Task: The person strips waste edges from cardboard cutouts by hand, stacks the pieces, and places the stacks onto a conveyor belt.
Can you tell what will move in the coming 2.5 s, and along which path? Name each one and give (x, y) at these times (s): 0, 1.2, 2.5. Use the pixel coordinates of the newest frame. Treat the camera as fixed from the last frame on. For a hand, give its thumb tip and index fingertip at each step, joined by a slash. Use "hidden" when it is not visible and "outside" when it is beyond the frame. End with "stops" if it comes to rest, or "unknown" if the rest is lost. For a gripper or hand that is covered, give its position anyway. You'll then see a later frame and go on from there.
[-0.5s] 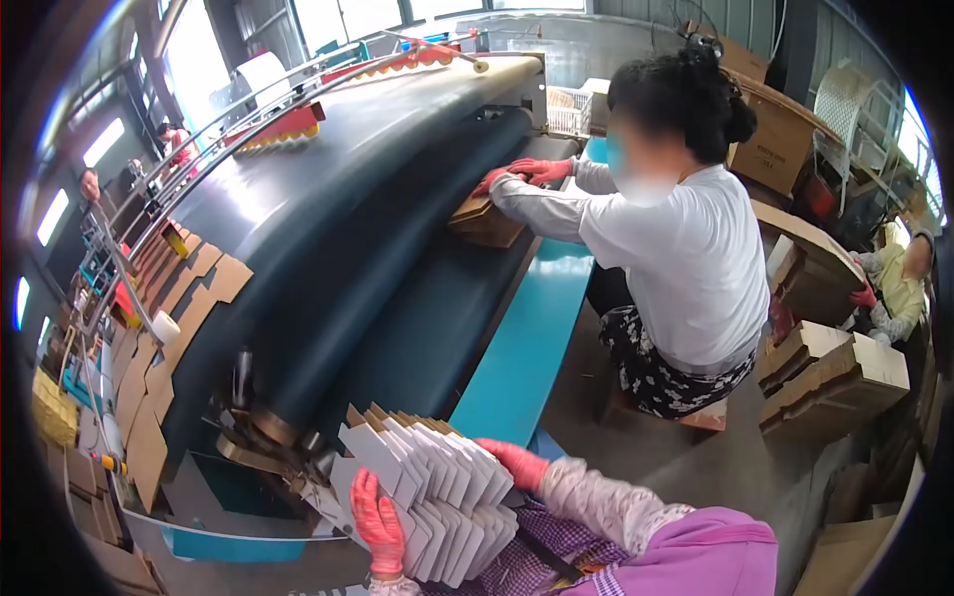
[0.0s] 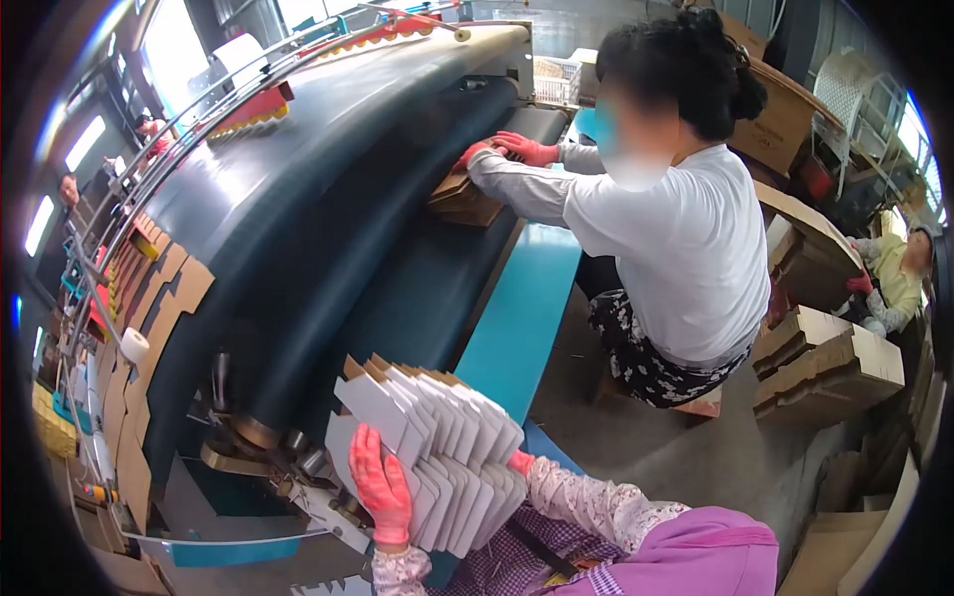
stack of white cardboard cutouts: (428, 454) (427, 364) (405, 347)
left hand: (392, 458)/(376, 433) (428, 324)/(389, 312) (197, 429)/(210, 404)
right hand: (457, 409)/(433, 411) (531, 341)/(479, 341) (482, 359)/(464, 363)

